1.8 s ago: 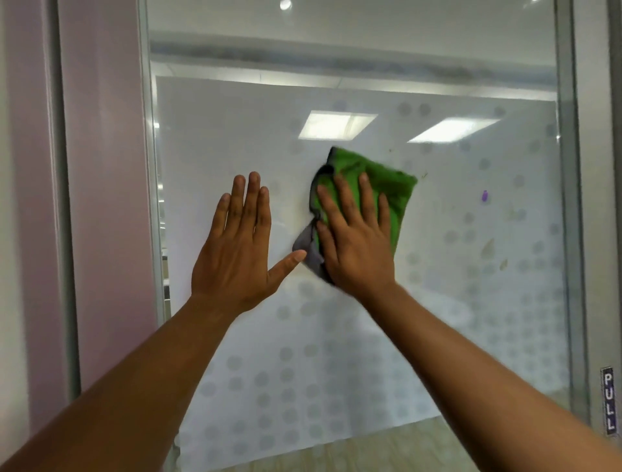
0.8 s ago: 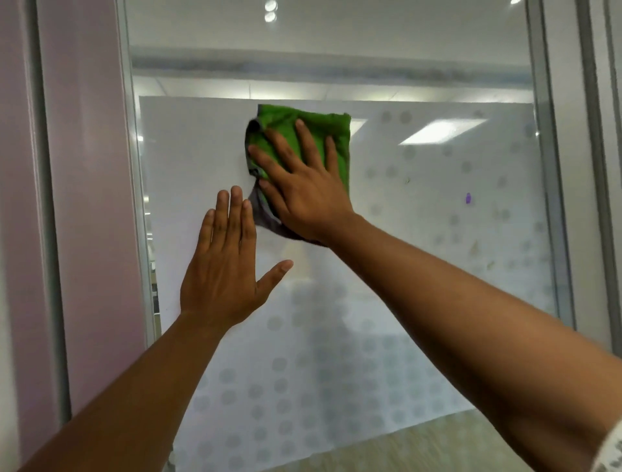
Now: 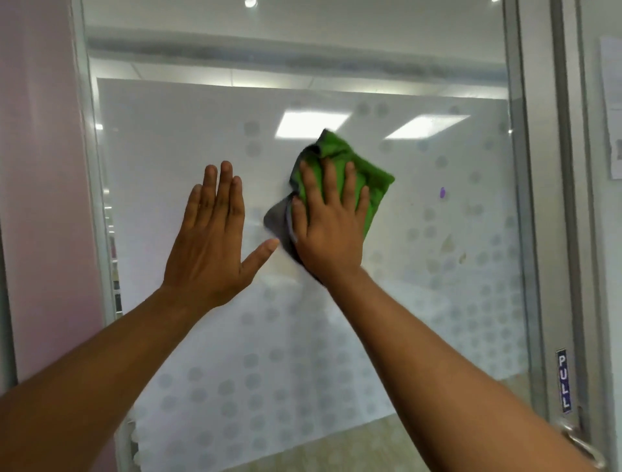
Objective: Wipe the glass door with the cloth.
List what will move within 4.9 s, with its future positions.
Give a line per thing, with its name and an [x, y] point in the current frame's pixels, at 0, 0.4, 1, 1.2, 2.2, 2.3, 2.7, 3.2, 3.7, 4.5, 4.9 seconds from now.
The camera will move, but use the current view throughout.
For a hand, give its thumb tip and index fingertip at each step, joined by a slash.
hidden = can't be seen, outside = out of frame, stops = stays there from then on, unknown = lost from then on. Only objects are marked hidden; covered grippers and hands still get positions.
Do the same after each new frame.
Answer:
green and grey cloth: [330, 198] [368, 272] [415, 319] [445, 312] [484, 213] [486, 194] [454, 182] [482, 166] [450, 166] [435, 134] [443, 127]
left hand: [272, 236]/[234, 174] [360, 254]/[332, 192] [370, 263]/[345, 202] stops
right hand: [298, 200]/[307, 168] [339, 283]/[342, 248] [390, 327]/[389, 294] [421, 314]/[426, 283] [464, 200]/[480, 179] [468, 181]/[484, 161] [428, 183]/[434, 154] [463, 153]/[479, 131] [428, 156]/[435, 130] [408, 127]/[422, 102] [424, 106]/[441, 86]

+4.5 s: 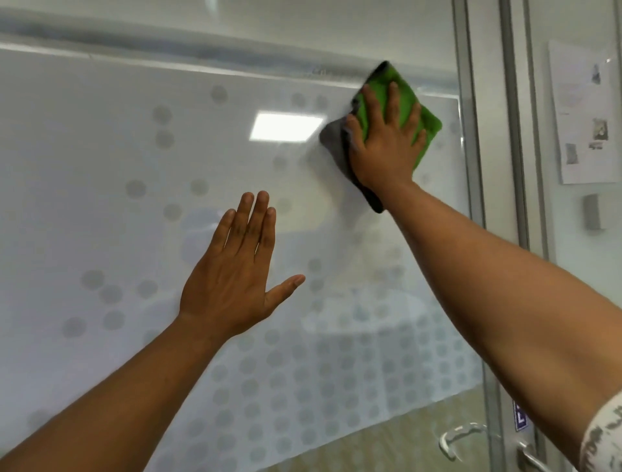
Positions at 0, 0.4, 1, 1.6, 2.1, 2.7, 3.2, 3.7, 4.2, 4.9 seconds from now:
green and grey cloth: [381, 131] [390, 124] [347, 131] [380, 238] [306, 351] [248, 235] [301, 214] [383, 353] [374, 431] outside
left hand: [299, 272]/[266, 203] [301, 273]/[267, 202] [301, 273]/[267, 204] [260, 356]/[238, 271] [190, 368]/[164, 271] [183, 359]/[149, 264] [180, 364]/[149, 265] [181, 359]/[154, 269] [286, 415]/[284, 334] [294, 451]/[291, 357]
right hand: [351, 122]/[368, 96] [367, 100]/[387, 80] [316, 121]/[329, 91] [346, 230]/[363, 201] [270, 336]/[299, 303] [199, 225]/[226, 186] [263, 208]/[286, 175] [363, 335]/[388, 312] [364, 408]/[389, 388] outside

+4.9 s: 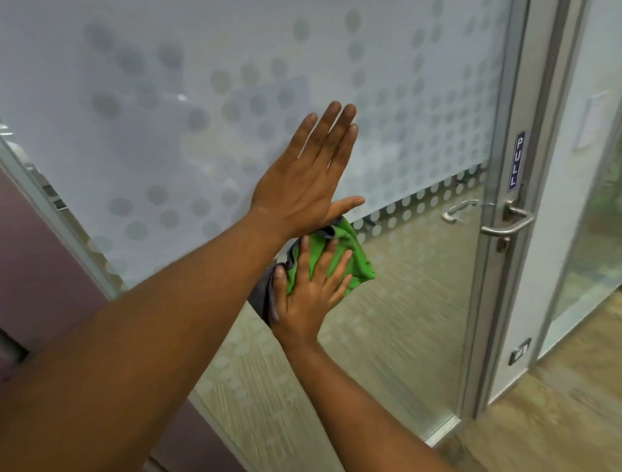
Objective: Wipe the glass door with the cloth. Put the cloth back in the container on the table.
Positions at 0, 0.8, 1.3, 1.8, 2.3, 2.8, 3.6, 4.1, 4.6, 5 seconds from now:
green and grey cloth: [317, 268] [395, 212] [425, 132] outside outside [424, 175] [446, 339] [611, 376] outside outside
left hand: [368, 193]/[354, 113] [368, 198]/[359, 117] [369, 193]/[349, 114] [366, 191]/[348, 120] [364, 190]/[349, 119] [365, 189]/[349, 116] [393, 280]/[362, 216] [533, 292]/[544, 309] outside outside
right hand: [285, 266]/[309, 238] [385, 194]/[406, 175] [416, 101]/[438, 83] outside outside [415, 148]/[422, 130] [464, 275]/[436, 298] unknown

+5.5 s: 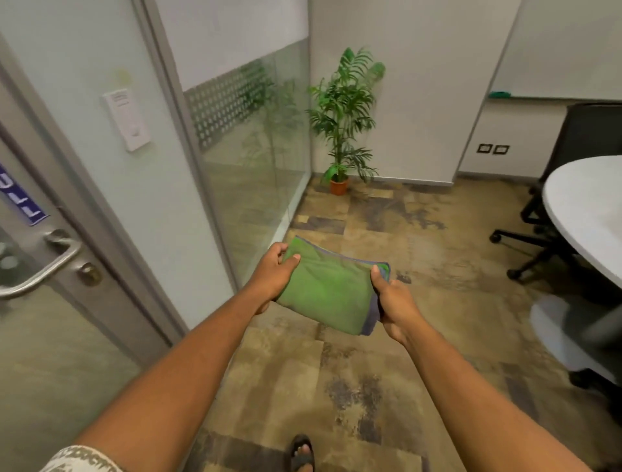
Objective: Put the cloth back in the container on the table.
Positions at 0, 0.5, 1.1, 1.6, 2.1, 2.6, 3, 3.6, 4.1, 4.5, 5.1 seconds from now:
green and grey cloth: [332, 287] [358, 243] [437, 207] [509, 193] [538, 181] [571, 159] [620, 168] outside outside outside outside
left hand: [297, 256]/[297, 253] [337, 217]/[342, 213] [441, 197]/[442, 190] [495, 181]/[504, 182] [539, 177]/[537, 177] [577, 143]/[564, 156] [613, 157]/[611, 163] outside outside outside outside
right hand: [368, 270]/[359, 277] [386, 244]/[380, 247] [451, 193]/[440, 199] [516, 188]/[508, 190] [546, 172]/[538, 176] [570, 173]/[577, 175] outside outside outside outside outside

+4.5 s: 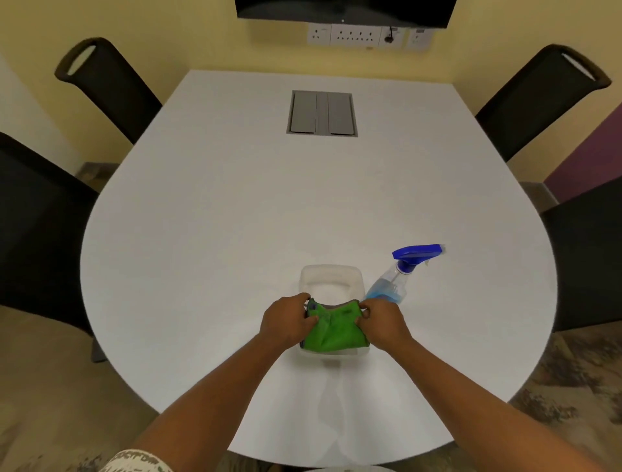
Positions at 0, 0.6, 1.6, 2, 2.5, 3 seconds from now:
green and grey cloth: [334, 326] [335, 335] stops
spray bottle with blue trigger: [397, 277] [397, 277] [397, 277] [397, 277] [397, 266] [344, 242]
left hand: [316, 314]/[310, 296] [308, 340]/[314, 330] [306, 341]/[321, 341] [362, 296]/[359, 274] [392, 275]/[382, 253] [337, 252]/[331, 233]
right hand: [359, 316]/[359, 305] [352, 324]/[361, 320] [384, 313]/[384, 322] [391, 294]/[412, 274] [391, 268]/[401, 254] [337, 245]/[349, 225]

